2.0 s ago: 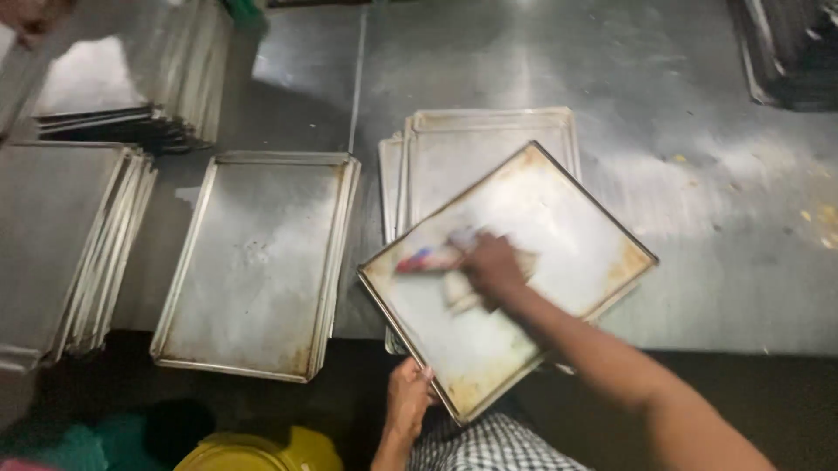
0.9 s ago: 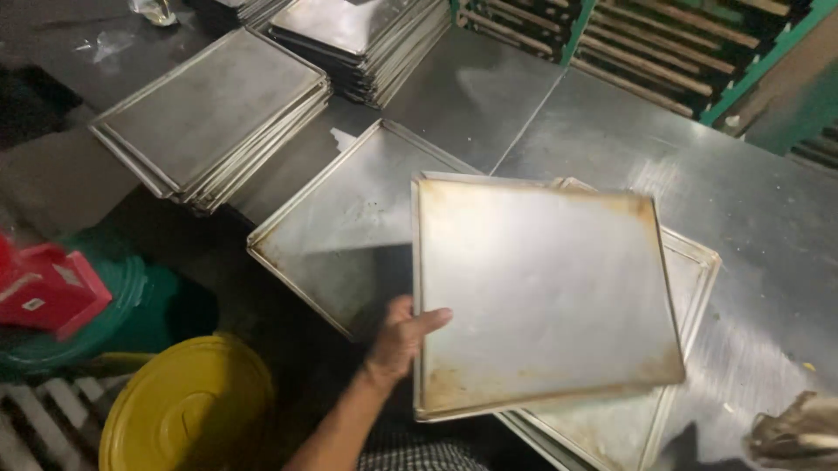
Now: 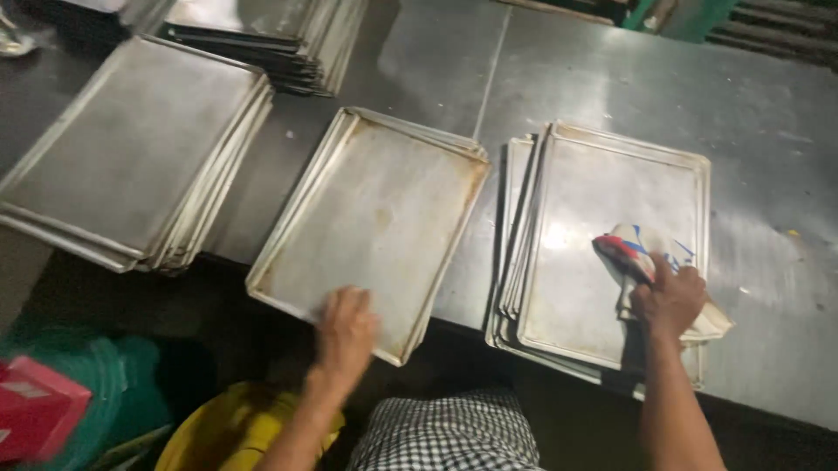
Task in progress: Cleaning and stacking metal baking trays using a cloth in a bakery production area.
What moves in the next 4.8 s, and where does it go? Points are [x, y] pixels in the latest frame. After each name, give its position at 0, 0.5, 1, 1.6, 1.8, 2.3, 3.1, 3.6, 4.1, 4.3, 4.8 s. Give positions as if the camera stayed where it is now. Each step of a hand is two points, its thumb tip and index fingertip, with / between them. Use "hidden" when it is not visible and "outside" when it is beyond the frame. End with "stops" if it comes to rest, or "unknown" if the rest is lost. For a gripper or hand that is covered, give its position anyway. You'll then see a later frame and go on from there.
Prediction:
white cloth with red and blue print: [657, 277] [550, 301] [584, 130] [690, 154] [587, 287] [633, 209] outside [687, 270] [666, 145] [557, 268] [767, 197]
metal baking tray with brown-stained corners: [373, 235] [388, 219] stops
metal baking tray: [618, 255] [637, 255] [643, 243] [636, 242] [637, 246] [623, 255] [663, 179] [606, 268] [604, 272] [593, 260] [580, 274]
left hand: [374, 318]/[373, 299] [527, 330]/[528, 334] [536, 315]/[534, 326] [536, 311]/[538, 322] [531, 317]/[532, 325] [525, 321]/[524, 328] [616, 239]/[609, 250] [545, 335]/[537, 337] [546, 337]/[540, 329] [542, 334]/[534, 320] [525, 303]/[518, 299]
right hand: [643, 287]/[654, 261] [561, 311]/[558, 290] [571, 146]/[578, 135] [666, 150]/[678, 155] [592, 283]/[582, 250] [617, 216]/[637, 191] outside [683, 292]/[686, 274] [633, 164]/[642, 144] [568, 276]/[561, 239] [755, 213]/[776, 201]

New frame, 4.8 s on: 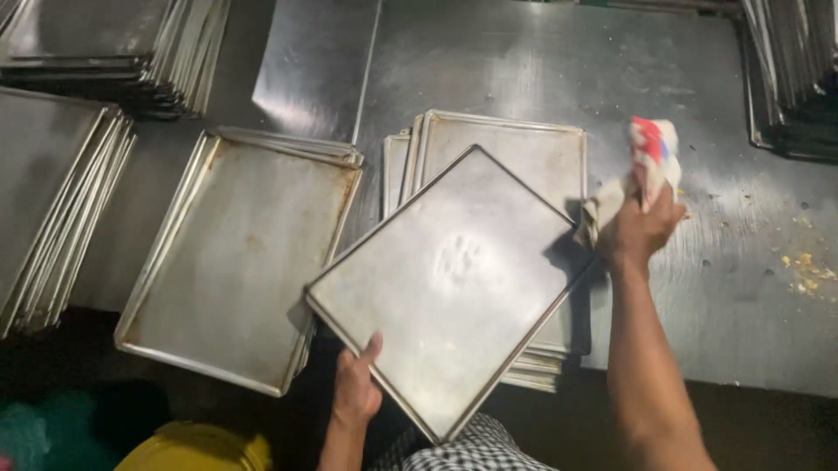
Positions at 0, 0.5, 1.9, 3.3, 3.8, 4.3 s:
white cloth with red and blue print: [636, 177] [538, 268] [471, 95] [599, 125] [427, 280] [734, 443]
metal baking tray: [453, 290] [243, 281] [248, 261] stops
metal baking tray: [524, 164] [524, 164] [488, 226] [506, 211] [491, 220] [441, 218]
left hand: [377, 341]/[378, 334] [104, 423]/[113, 387] [389, 325]/[376, 325] [403, 312]/[388, 314] [379, 315]/[370, 309] [346, 256]/[348, 237]
right hand: [626, 196]/[647, 179] [530, 278]/[544, 252] [454, 108]/[457, 92] [584, 139]/[598, 124] [433, 293]/[434, 261] [735, 448]/[750, 437]

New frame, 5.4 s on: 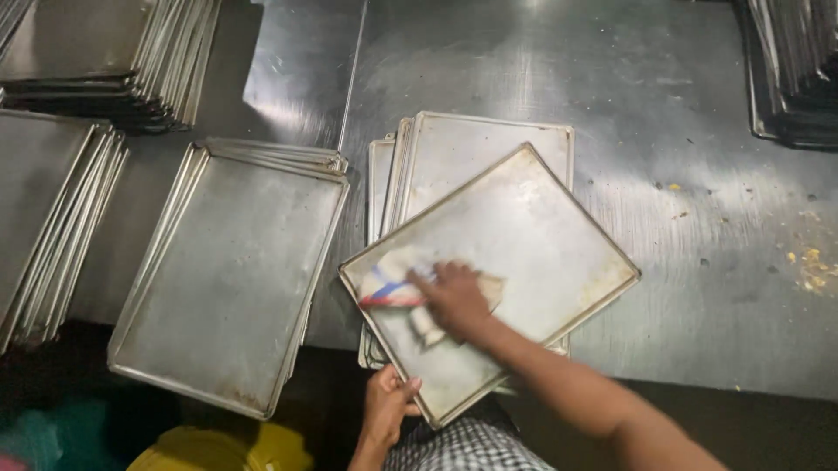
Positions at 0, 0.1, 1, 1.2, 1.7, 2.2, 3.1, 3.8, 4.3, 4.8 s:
white cloth with red and blue print: [422, 290] [488, 205] [680, 148] [641, 213] [452, 298] [452, 298] [464, 290] [385, 277] [385, 198] [466, 94]
metal baking tray: [490, 283] [483, 280] [459, 273] [374, 279] [119, 332] [219, 283] [206, 243] stops
metal baking tray: [471, 157] [471, 157] [471, 157] [471, 157] [471, 157] [471, 157] [471, 157] [447, 228] [439, 222] [456, 212]
left hand: [416, 378]/[418, 369] [413, 378]/[414, 372] [389, 333]/[396, 321] [284, 348]/[292, 340] [94, 421]/[97, 398] [128, 280]/[126, 285] [290, 344]/[280, 343] [370, 331]/[353, 318] [369, 326]/[348, 311] [377, 326]/[353, 317]
right hand: [436, 290]/[419, 264] [482, 219]/[477, 198] [672, 169]/[704, 148] [626, 231]/[651, 215] [305, 281]/[304, 268] [278, 288]/[293, 271] [459, 283]/[480, 258] [381, 285]/[381, 259] [376, 207]/[383, 175] [453, 123]/[454, 104]

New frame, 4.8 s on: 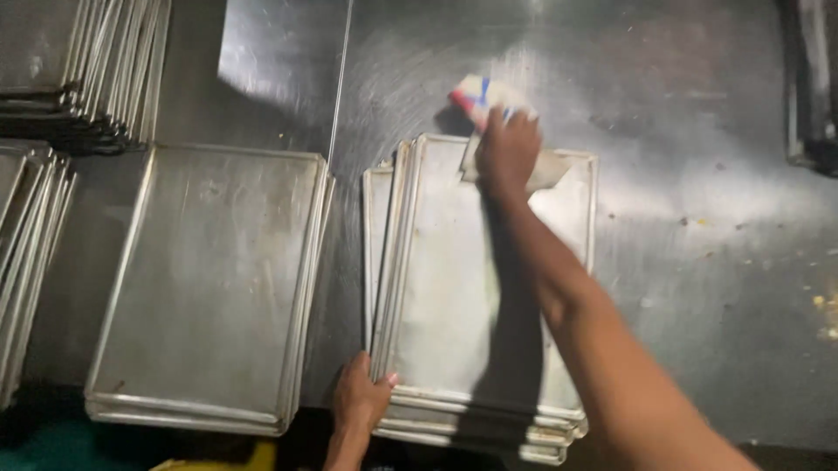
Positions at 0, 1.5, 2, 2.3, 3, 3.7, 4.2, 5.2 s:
white cloth with red and blue print: [505, 131] [581, 305] [557, 419] [648, 438] outside [413, 412] [452, 334] [465, 357]
metal baking tray: [495, 275] [480, 261] [481, 261] [481, 259] [555, 253] [501, 315] [492, 316] [179, 338]
left hand: [395, 377]/[368, 364] [387, 383]/[359, 372] [390, 389]/[361, 375] [395, 402]/[374, 386] outside [410, 442]/[415, 428] [421, 423]/[421, 397] outside
right hand: [483, 155]/[485, 134] [556, 303]/[569, 272] [545, 398]/[552, 371] [653, 409]/[657, 399] [708, 434]/[698, 414] [410, 422]/[389, 385] [455, 319]/[453, 290] [476, 347]/[485, 317]

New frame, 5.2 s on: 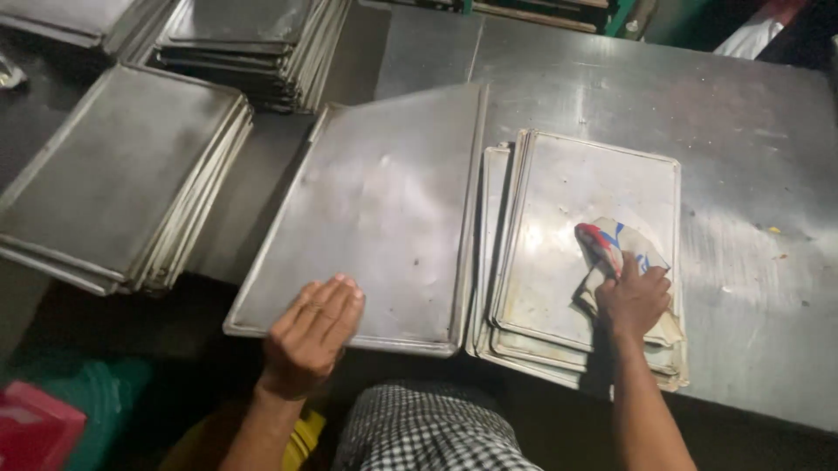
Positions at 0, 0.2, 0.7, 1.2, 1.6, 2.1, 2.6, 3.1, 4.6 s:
white cloth with red and blue print: [626, 272] [624, 287] [635, 281] [574, 183] [549, 246] [589, 137] [707, 158] [536, 239] outside
metal baking tray: [369, 225] [354, 250] [359, 218] stops
metal baking tray: [592, 238] [592, 238] [619, 243] [620, 243] [613, 239] [632, 219] [630, 241] [612, 235] [619, 280]
left hand: [341, 314]/[355, 291] [330, 327]/[345, 308] [499, 321]/[485, 312] [510, 324]/[495, 324] [504, 319]/[497, 324] [519, 306]/[507, 312] [511, 320]/[505, 323] [497, 318]/[501, 321] [616, 427]/[610, 422]
right hand: [614, 283]/[629, 255] [610, 295]/[623, 267] [618, 295]/[636, 263] [563, 188]/[563, 173] [548, 240]/[547, 210] [577, 147]/[582, 129] [697, 161]/[709, 143] [535, 246]/[544, 218] [837, 387]/outside

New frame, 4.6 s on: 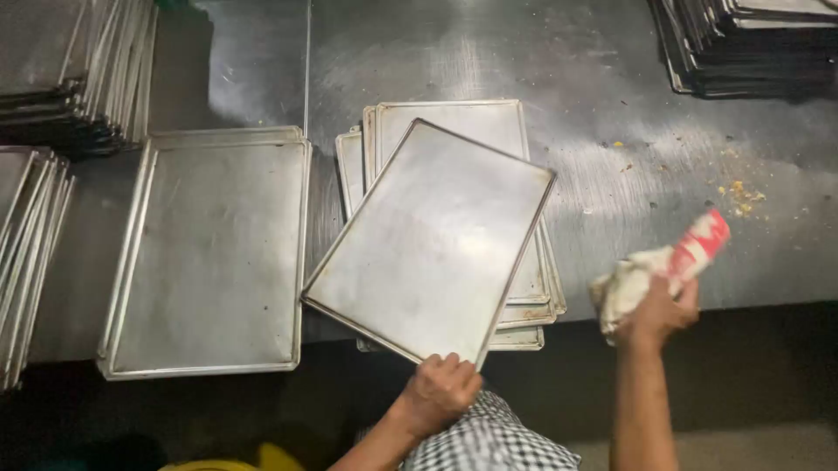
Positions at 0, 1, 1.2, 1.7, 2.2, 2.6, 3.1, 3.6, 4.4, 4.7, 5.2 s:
white cloth with red and blue print: [657, 272] [409, 194] [428, 257] [580, 175] [492, 253] [486, 264] [396, 275] [397, 135] [440, 254] [524, 101] [399, 175]
metal baking tray: [432, 246] [432, 253] [429, 252] [397, 259] [201, 268] [221, 273] [219, 253] stops
metal baking tray: [471, 128] [471, 128] [471, 128] [471, 128] [471, 128] [471, 128] [468, 244] [473, 245] [444, 241] [453, 238] [446, 213]
left hand: [467, 382]/[460, 380] [378, 323]/[377, 327] [371, 324]/[370, 330] [328, 315]/[322, 290] [133, 402]/[150, 370] [258, 385]/[263, 354] [383, 311]/[377, 301] [390, 312]/[373, 313] [385, 312]/[370, 311] [391, 307]/[377, 305] [391, 310]/[378, 308]
right hand: [655, 275]/[665, 265] [415, 206]/[405, 174] [450, 262]/[431, 244] [574, 193]/[597, 175] [484, 267]/[488, 239] [477, 282]/[477, 250] [395, 287]/[389, 261] [391, 142]/[391, 121] [443, 249]/[432, 228] [516, 106]/[519, 92] [383, 185]/[382, 157]

